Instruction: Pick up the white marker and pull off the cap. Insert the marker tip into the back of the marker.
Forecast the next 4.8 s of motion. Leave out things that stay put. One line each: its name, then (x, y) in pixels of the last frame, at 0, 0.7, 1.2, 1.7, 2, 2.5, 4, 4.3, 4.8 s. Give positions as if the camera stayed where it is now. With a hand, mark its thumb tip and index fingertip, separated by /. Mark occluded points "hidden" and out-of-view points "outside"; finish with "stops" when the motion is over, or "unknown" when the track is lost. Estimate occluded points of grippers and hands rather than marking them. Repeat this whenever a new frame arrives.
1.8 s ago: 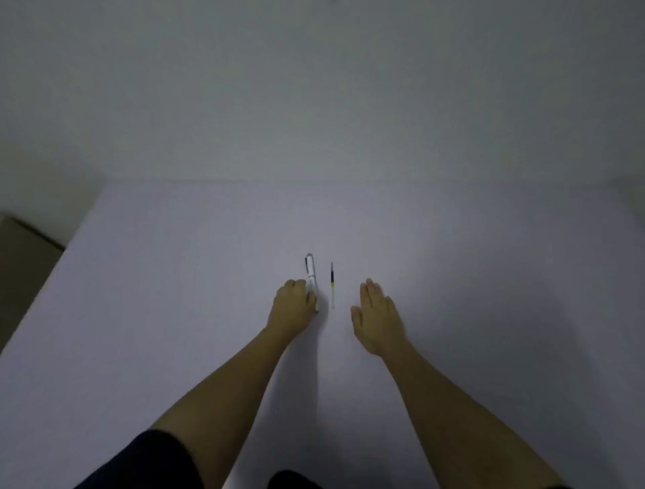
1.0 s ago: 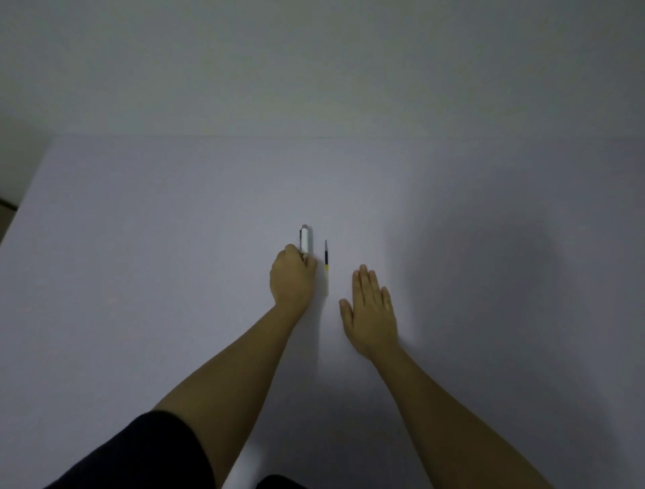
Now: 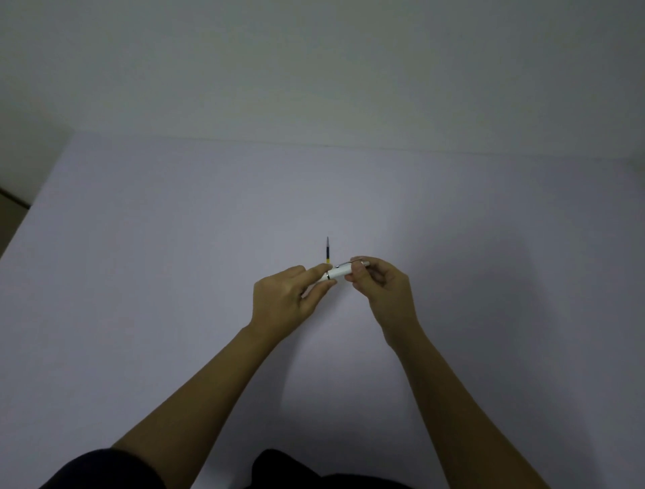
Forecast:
white marker body: (314, 282) (288, 278) (298, 277) (302, 278) (304, 280) (311, 277) stops
white marker cap with clip: (345, 270) (362, 263) (351, 288) stops
metallic conical marker tip: hidden (310, 264) (305, 253) (326, 262) (334, 271) (345, 271) (348, 275) (347, 274) (348, 267)
left hand: (332, 279)/(329, 264) (305, 277)/(295, 273) (304, 272)/(303, 284) (308, 276)/(311, 264) (310, 282)/(312, 261) (305, 276)/(306, 287) (309, 277)/(311, 287) (310, 277)/(313, 285) (310, 275)/(316, 279)
right hand: (354, 265)/(351, 261) (370, 255)/(367, 253) (351, 276)/(357, 273) (342, 250)/(335, 243) (335, 267)/(334, 280) (340, 274)/(336, 264) (343, 276)/(350, 275) (344, 269)/(349, 273) (342, 265)/(344, 258)

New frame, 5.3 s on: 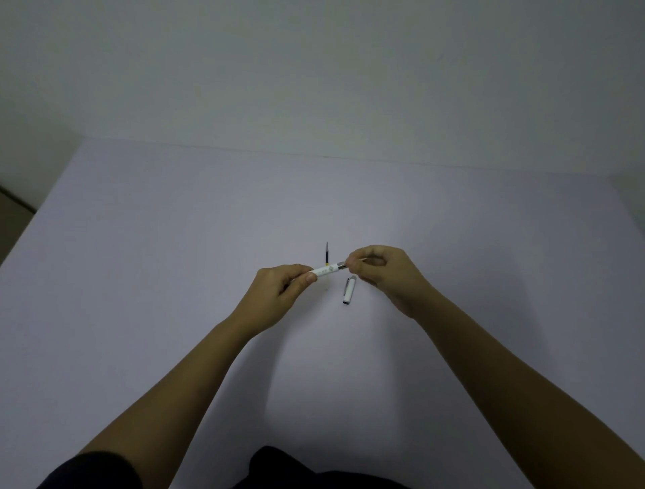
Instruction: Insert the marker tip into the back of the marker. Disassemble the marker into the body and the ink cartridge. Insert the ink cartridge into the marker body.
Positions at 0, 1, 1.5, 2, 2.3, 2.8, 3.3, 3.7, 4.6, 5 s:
white marker body: (315, 272) (303, 265) (305, 264) (304, 270) (295, 268) (284, 254) (281, 250) (269, 251) (301, 265) (311, 264)
metallic conical marker tip: (348, 264) (363, 288) (356, 289) stops
white ink cartridge: hidden (324, 242) (324, 238) (319, 242) (336, 228) (336, 257) (341, 265) stops
black and yellow ink cartridge: (326, 264) (326, 264) (326, 264) (326, 264) (326, 264) (326, 264) (326, 264) (320, 264) (352, 244) (342, 250)
left hand: (311, 273)/(317, 278) (296, 267)/(309, 276) (299, 267)/(312, 274) (297, 272)/(306, 279) (289, 271)/(297, 278) (278, 256)/(288, 263) (274, 252)/(284, 259) (263, 254)/(272, 260) (294, 265)/(304, 272) (306, 264)/(313, 265)
right hand: (348, 262)/(348, 258) (360, 287)/(375, 277) (357, 262)/(357, 259) (333, 236)/(328, 233) (351, 220)/(350, 222) (339, 248)/(345, 247) (318, 248)/(329, 245) (326, 251)/(328, 243) (371, 239)/(375, 234) (368, 241)/(364, 240)

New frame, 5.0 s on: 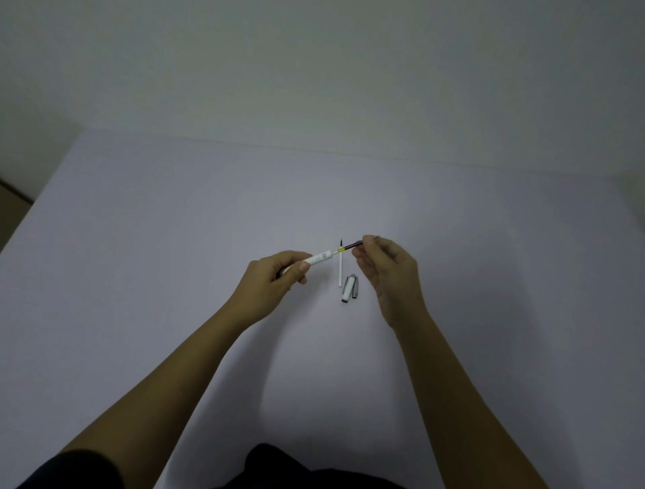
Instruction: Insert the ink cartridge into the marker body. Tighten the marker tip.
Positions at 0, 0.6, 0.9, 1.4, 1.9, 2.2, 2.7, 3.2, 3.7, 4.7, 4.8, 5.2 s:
white marker body: (309, 262) (309, 258) (305, 250) (300, 249) (307, 262) (310, 268) (310, 266) (311, 266) (307, 272) (304, 266) stops
metallic conical marker tip: (356, 288) (356, 288) (356, 288) (355, 288) (370, 270) (380, 247) (369, 248) (350, 260) (344, 266) stops
black and yellow ink cartridge: (341, 249) (332, 249) (325, 238) (320, 236) (330, 252) (334, 260) (334, 258) hidden hidden hidden hidden hidden
left hand: (304, 262)/(312, 263) (304, 259)/(308, 255) (297, 254)/(303, 251) (292, 251)/(299, 250) (301, 265)/(306, 262) (303, 268)/(310, 266) (304, 267)/(311, 267) (307, 266)/(314, 266) (301, 273)/(310, 269) (299, 268)/(305, 261) (297, 266)/(304, 261) (295, 258)/(304, 272)
right hand: (367, 240)/(364, 239) (355, 245)/(349, 243) (369, 275)/(373, 270) (354, 288)/(365, 276) (370, 269)/(373, 260) (382, 249)/(387, 244) (370, 248)/(376, 241) (348, 264)/(352, 260) (350, 262)/(346, 266) (347, 251)/(343, 265) (346, 252)/(340, 259) (349, 261)/(343, 251)

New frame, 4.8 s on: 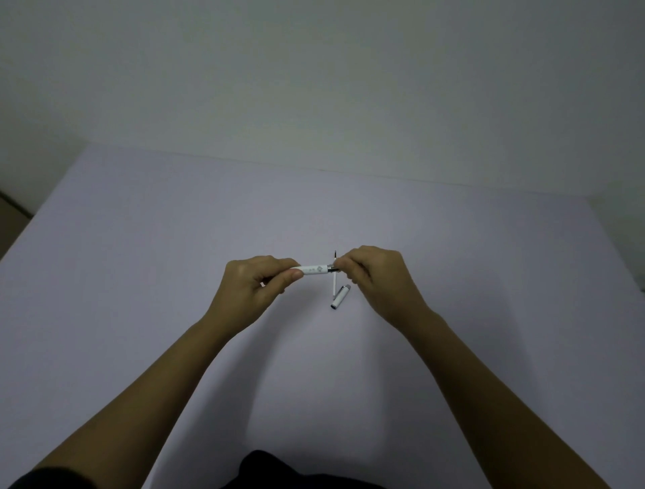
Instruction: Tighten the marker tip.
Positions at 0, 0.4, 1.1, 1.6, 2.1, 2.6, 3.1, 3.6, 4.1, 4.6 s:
white marker body: (301, 270) (301, 270) (304, 267) (303, 265) (303, 262) stops
metallic conical marker tip: (337, 267) (339, 265) (344, 266) (339, 262) (345, 262) (344, 260) (341, 259) (348, 256) (347, 255) (342, 256)
left hand: (296, 269)/(302, 265) (294, 262)/(302, 275) (298, 265)/(304, 260) (297, 262)/(305, 257) (296, 260)/(303, 255) (296, 258)/(303, 254) stops
right hand: (341, 258)/(335, 265) (344, 265)/(338, 256) (345, 252)/(348, 275) (344, 260)/(342, 266) (341, 266)/(339, 248) (348, 250)/(342, 261) (342, 253)/(336, 257) (339, 258)/(339, 248) (339, 252)/(340, 247) (343, 252)/(346, 256)

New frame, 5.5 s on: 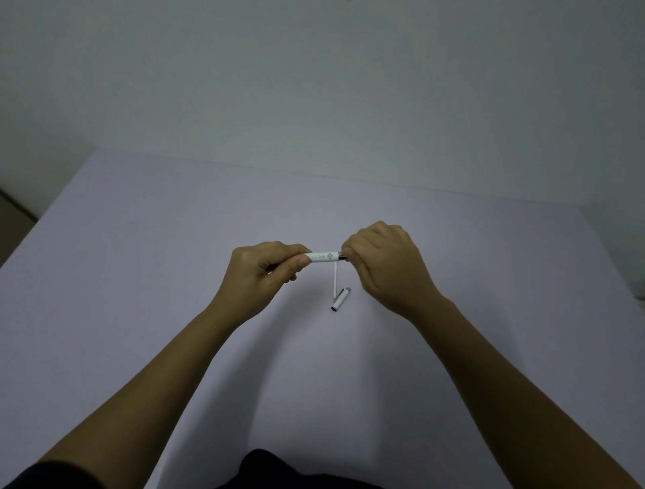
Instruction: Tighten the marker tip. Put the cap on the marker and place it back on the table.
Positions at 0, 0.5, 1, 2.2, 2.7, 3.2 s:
white marker body: (309, 258) (300, 253) (298, 252) (297, 255) (309, 266) (309, 275)
white marker cap with clip: (341, 298) (341, 298) (340, 298) (338, 241) (332, 241) (310, 250)
metallic conical marker tip: (344, 255) (340, 248) (334, 244) (321, 248) hidden hidden
left hand: (303, 255)/(310, 251) (292, 252)/(301, 246) (294, 251)/(300, 246) (289, 255)/(296, 251) (309, 269)/(301, 279) (309, 278)/(307, 294)
right hand: (351, 248)/(353, 257) (373, 248)/(370, 253) (342, 288)/(353, 291) (350, 234)/(346, 237) (339, 226)/(334, 232) (348, 286)/(354, 272)

